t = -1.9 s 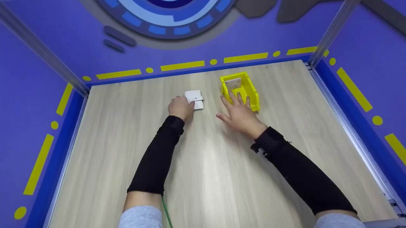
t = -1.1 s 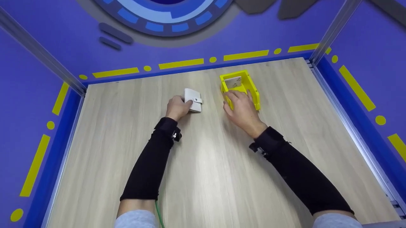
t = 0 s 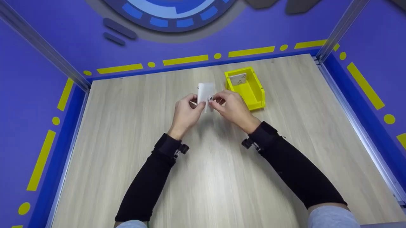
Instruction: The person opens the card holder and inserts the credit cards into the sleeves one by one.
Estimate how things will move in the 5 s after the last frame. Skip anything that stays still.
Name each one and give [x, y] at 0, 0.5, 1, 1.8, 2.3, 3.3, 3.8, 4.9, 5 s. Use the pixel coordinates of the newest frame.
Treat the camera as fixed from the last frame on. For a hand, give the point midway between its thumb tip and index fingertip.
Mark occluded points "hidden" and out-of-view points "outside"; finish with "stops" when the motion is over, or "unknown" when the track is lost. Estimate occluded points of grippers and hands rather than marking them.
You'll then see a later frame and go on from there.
white card holder with clear sleeves: [206, 96] [207, 100] [207, 102] [208, 101] [207, 102] [207, 107] [209, 110] [212, 112] [212, 112]
left hand: [205, 104] [209, 110] [210, 111] [208, 109] [205, 108] [202, 105] [205, 109] [209, 113] [209, 113]
right hand: [214, 104] [214, 106] [215, 107] [220, 103] [221, 99] [218, 106] [217, 109] stops

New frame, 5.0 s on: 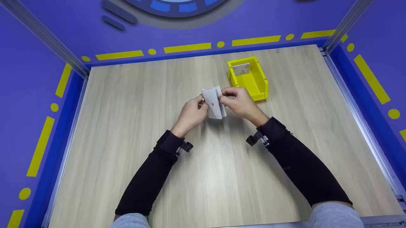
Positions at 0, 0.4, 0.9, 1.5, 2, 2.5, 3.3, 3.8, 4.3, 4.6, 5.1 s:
white card holder with clear sleeves: [214, 103] [213, 103] [212, 105] [212, 104] [214, 104] [211, 107] [208, 116] stops
left hand: [210, 103] [210, 103] [209, 103] [208, 103] [205, 101] [202, 109] [194, 118] stops
right hand: [221, 100] [219, 101] [219, 104] [219, 103] [223, 104] [223, 106] [226, 112] [224, 110] [222, 109] stops

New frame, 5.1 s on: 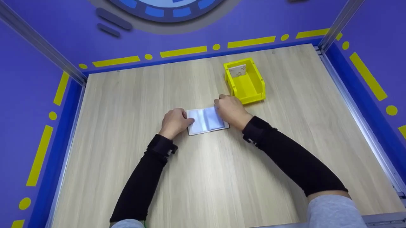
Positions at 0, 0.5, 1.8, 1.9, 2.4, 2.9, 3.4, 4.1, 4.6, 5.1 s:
right hand: [221, 109] [220, 110] [206, 109] [204, 110] [200, 113] [207, 99] [236, 74] [251, 67] [247, 65] [247, 63]

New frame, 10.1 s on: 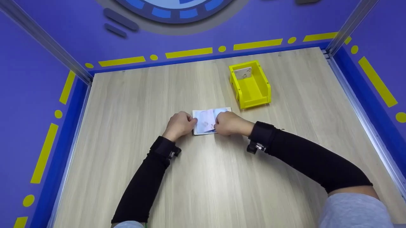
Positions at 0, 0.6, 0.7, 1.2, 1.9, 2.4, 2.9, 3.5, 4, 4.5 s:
right hand: [222, 130] [219, 131] [219, 132] [220, 129] [228, 113] [228, 111] [226, 110] [221, 110] [212, 113] [207, 118]

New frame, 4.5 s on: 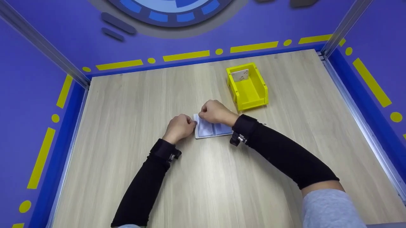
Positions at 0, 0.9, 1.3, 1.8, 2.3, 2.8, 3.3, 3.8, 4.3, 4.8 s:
right hand: [205, 120] [208, 115] [222, 95] [248, 75] [248, 72] [248, 70] [249, 69] stops

